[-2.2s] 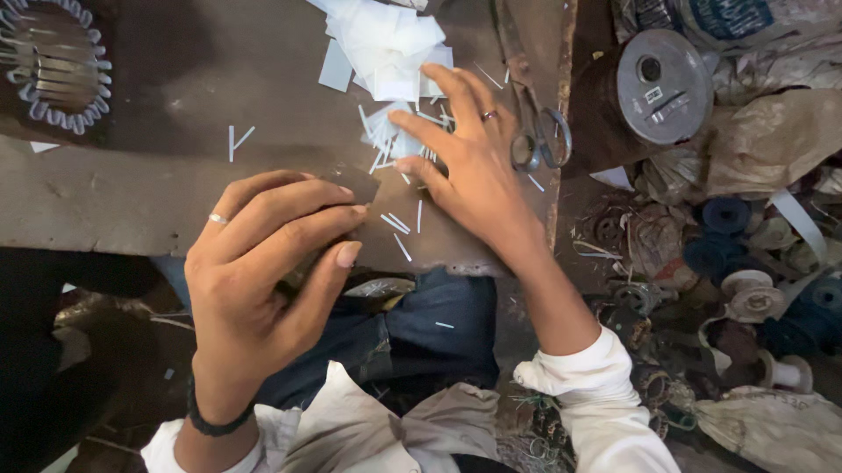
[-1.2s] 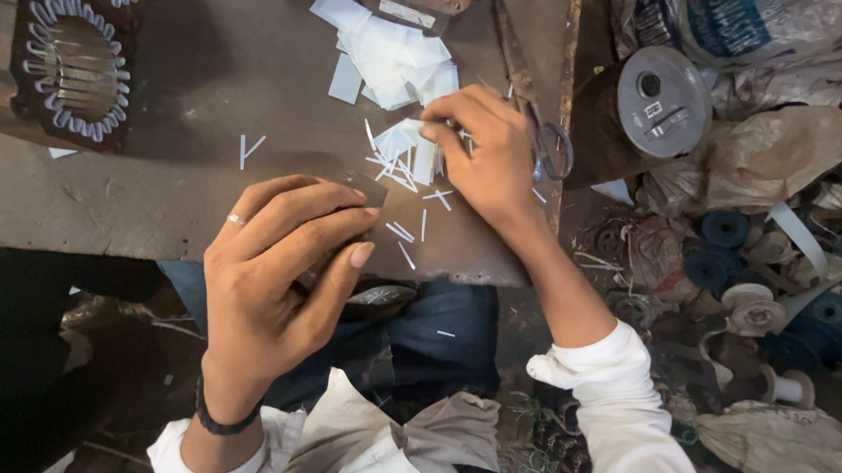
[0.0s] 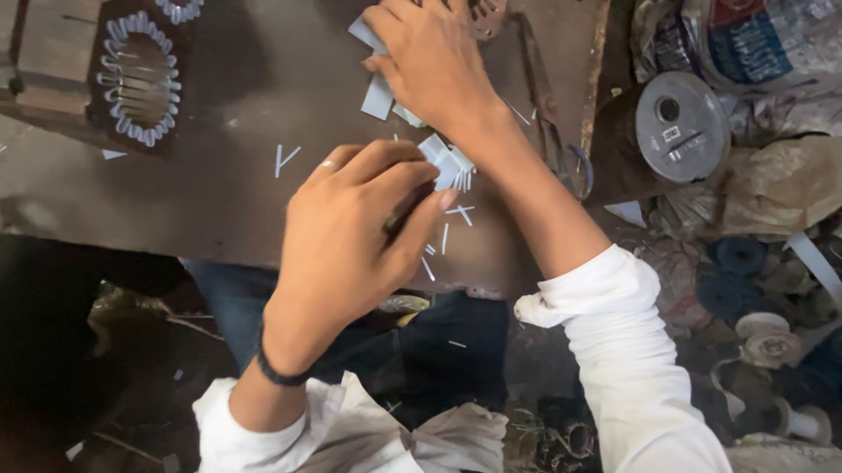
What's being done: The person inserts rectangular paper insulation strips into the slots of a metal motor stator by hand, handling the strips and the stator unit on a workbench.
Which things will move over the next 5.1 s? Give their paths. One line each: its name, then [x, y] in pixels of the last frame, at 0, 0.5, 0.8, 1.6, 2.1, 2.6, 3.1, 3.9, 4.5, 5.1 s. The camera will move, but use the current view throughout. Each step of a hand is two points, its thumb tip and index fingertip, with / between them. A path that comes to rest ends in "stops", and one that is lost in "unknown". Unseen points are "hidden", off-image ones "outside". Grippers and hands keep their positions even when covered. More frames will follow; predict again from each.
rusty metal stator with white label: [399, 217] [398, 214] [376, 215] [376, 215] [376, 215] [376, 215] [366, 217] [364, 200] [383, 188] [370, 189]
white insulation paper strip: hidden [373, 41] [466, 163] [450, 319] [436, 327] [433, 321] [442, 264] [404, 231] [399, 213] [399, 222]
left hand: [448, 196]/[432, 177] [444, 193]/[434, 173] [403, 219]/[391, 204] [437, 328]/[434, 315] [419, 330]/[427, 328] [411, 334]/[415, 319] [323, 272]/[318, 208] [315, 233]/[336, 220] [338, 201]/[354, 209] [313, 208]/[339, 215]
right hand: [367, 63]/[369, 24] [385, 33]/[398, 34] [483, 168]/[485, 146] [478, 305]/[475, 306] [455, 318]/[452, 308] [449, 318]/[450, 307] [456, 267]/[465, 260] [411, 237]/[424, 229] [404, 218]/[415, 206] [402, 239]/[417, 210]

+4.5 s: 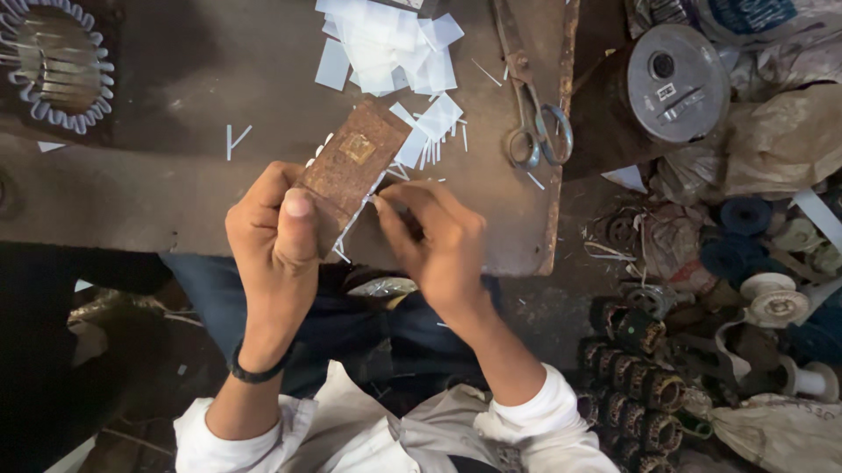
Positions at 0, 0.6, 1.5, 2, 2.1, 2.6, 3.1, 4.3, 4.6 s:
rusty metal stator with white label: [350, 173] [336, 175] [326, 201] stops
white insulation paper strip: [412, 147] [412, 147] [413, 171] [413, 204] [411, 204] [420, 230] [420, 291] [414, 298] [422, 279]
white insulation paper strip: [439, 117] [439, 117] [439, 117] [429, 164] [429, 164] stops
left hand: [297, 192]/[323, 198] [269, 202]/[307, 205] [269, 253]/[278, 207] [316, 292]/[303, 285] [318, 291]/[308, 284] [381, 300]/[379, 292] [416, 310]/[406, 284] [399, 297]/[401, 302] [332, 281]/[333, 280]
right hand: [378, 203]/[389, 189] [378, 225]/[390, 193] [394, 248]/[406, 190] [393, 284]/[416, 218] [398, 282]/[413, 227] [431, 243]/[443, 238] [435, 275]/[447, 262] [417, 311]/[407, 277] [439, 273]/[431, 263]

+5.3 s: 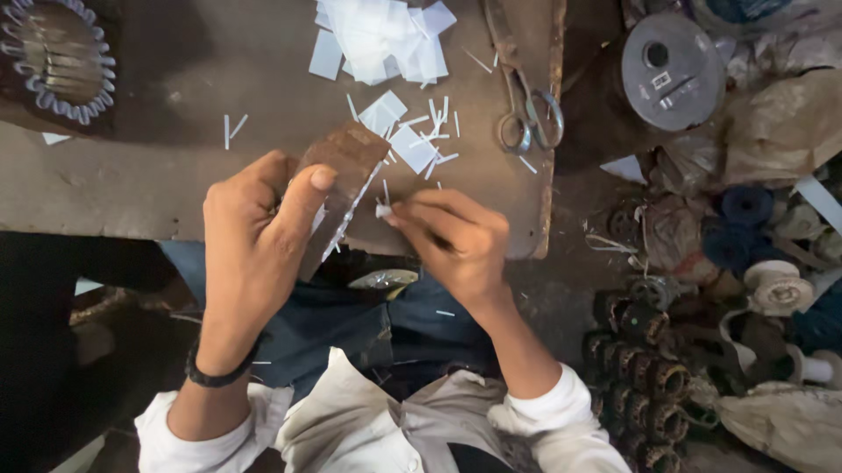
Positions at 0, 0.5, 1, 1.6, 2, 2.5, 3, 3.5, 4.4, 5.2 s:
rusty metal stator with white label: [335, 191] [339, 184] [336, 186] [341, 185] [373, 149] [359, 162] [359, 162] [359, 162] [374, 156] [362, 160]
white insulation paper strip: [384, 210] [364, 196] [367, 204] hidden hidden hidden hidden hidden hidden hidden
white insulation paper strip: [413, 148] [413, 148] [413, 148] [413, 150] [421, 210] [415, 261] [423, 285] [416, 298] [394, 196] [391, 195]
left hand: [328, 168]/[296, 204] [329, 156]/[292, 200] [324, 152]/[293, 197] [335, 138]/[310, 175] [376, 90]/[327, 153] [409, 281]/[393, 258] [413, 291]/[406, 278] [394, 304]/[402, 301] [406, 134]/[414, 121] [403, 145]/[406, 117]
right hand: [393, 217]/[402, 206] [373, 200]/[376, 186] [363, 222]/[374, 193] [406, 225]/[413, 163] [424, 248]/[434, 225] [442, 252]/[434, 241] [446, 267]/[449, 272] [422, 308]/[418, 280] [400, 200]/[404, 189] [395, 202]/[400, 186]

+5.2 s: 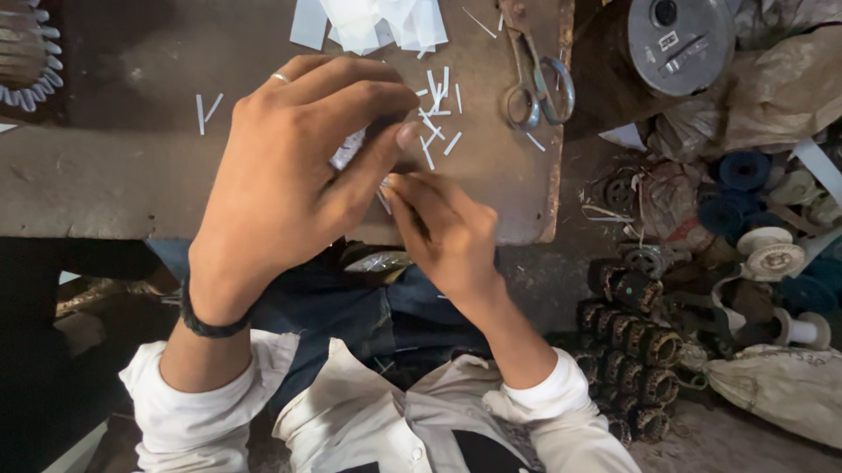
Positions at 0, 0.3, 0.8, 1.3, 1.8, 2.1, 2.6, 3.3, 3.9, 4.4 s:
rusty metal stator with white label: [355, 148] [349, 154] [320, 165] [332, 157] [347, 153] [347, 153] [347, 153] [347, 153] [365, 124] [360, 120]
white insulation paper strip: [388, 82] [388, 82] [388, 82] [425, 197] [426, 230] [425, 294] [413, 305] [389, 192] [381, 167] [376, 174]
left hand: [402, 132]/[404, 100] [391, 131]/[399, 105] [351, 126]/[355, 108] [384, 134]/[387, 116] [318, 164]/[310, 154] [422, 313]/[406, 278] [400, 308]/[404, 297] [288, 236]/[229, 170] [341, 168]/[312, 84] [311, 121]/[302, 72]
right hand: [391, 191]/[396, 174] [390, 202]/[395, 166] [400, 135]/[413, 106] [411, 267]/[432, 214] [427, 258]/[422, 244] [451, 272]/[472, 255] [448, 291]/[437, 289] [411, 196]/[423, 183] [401, 157]/[407, 142] [383, 183]/[396, 147]

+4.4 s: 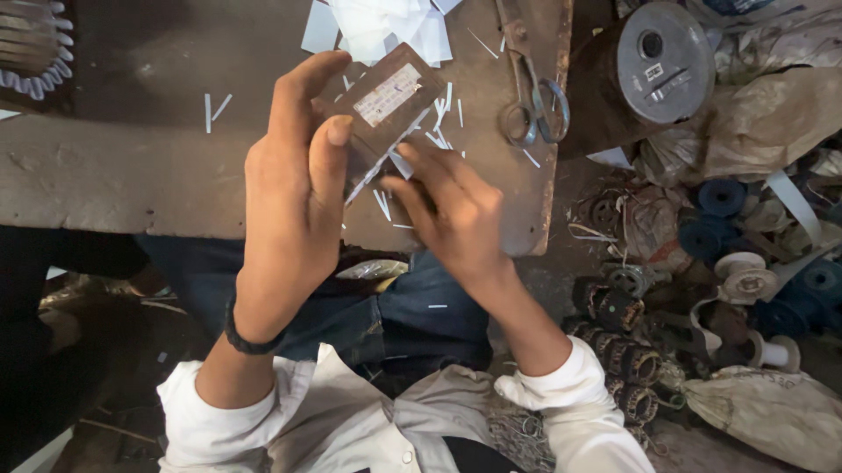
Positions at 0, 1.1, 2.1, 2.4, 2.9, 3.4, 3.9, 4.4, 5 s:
rusty metal stator with white label: [382, 118] [358, 153] [360, 151] [360, 151] [360, 151] [366, 144] [404, 100] [402, 93] [381, 109]
white insulation paper strip: hidden [424, 46] [437, 282] [427, 286] [393, 293] [406, 163] [411, 142] [416, 146] hidden
left hand: [340, 113]/[332, 70] [307, 174]/[318, 134] [421, 290]/[417, 273] [412, 291]/[412, 280] [390, 292]/[395, 291] [340, 219]/[309, 119] [405, 129]/[366, 60] [412, 130]/[349, 42] [364, 150]/[340, 69]
right hand: [393, 182]/[408, 148] [439, 104]/[442, 45] [458, 271]/[465, 262] [458, 274]/[453, 276] [424, 288]/[401, 275] [417, 171]/[425, 152] [419, 146]/[427, 132] [416, 165]/[425, 134] [447, 100]/[454, 53]

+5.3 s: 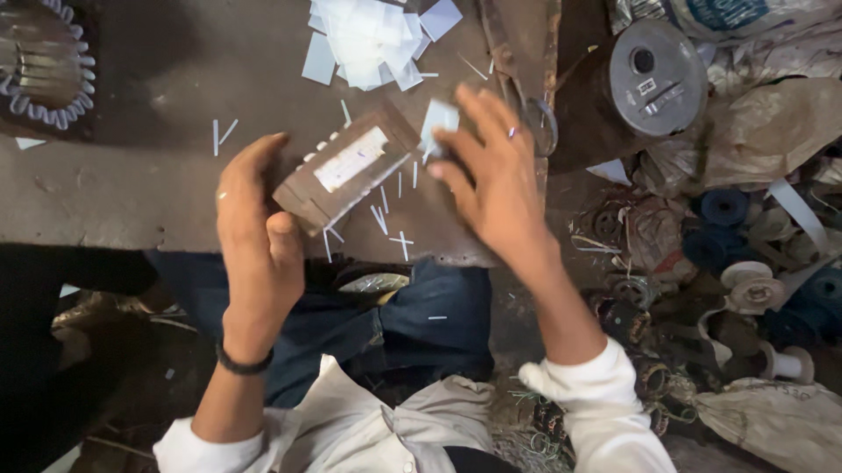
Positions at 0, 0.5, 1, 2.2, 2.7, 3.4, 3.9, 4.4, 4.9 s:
rusty metal stator with white label: [347, 168] [368, 162] [368, 162] [368, 162] [326, 188] [327, 198] [319, 197] [320, 194] [327, 178]
white insulation paper strip: [438, 127] [450, 192] [441, 257] [435, 260] [359, 214] [358, 219] hidden hidden hidden
left hand: [291, 209]/[276, 138] [376, 277]/[371, 261] [425, 277]/[415, 250] [443, 133]/[442, 92] [348, 166]/[351, 143] [339, 161]/[344, 149] [313, 178]/[320, 155] [317, 193]/[324, 171] [337, 186]/[344, 164]
right hand: [437, 169]/[443, 131] [437, 213]/[439, 157] [458, 243]/[462, 234] [436, 259]/[448, 245] [368, 217]/[377, 206] [357, 223]/[362, 205] [340, 207]/[383, 178] [409, 158]/[424, 120] [381, 73]/[380, 16]

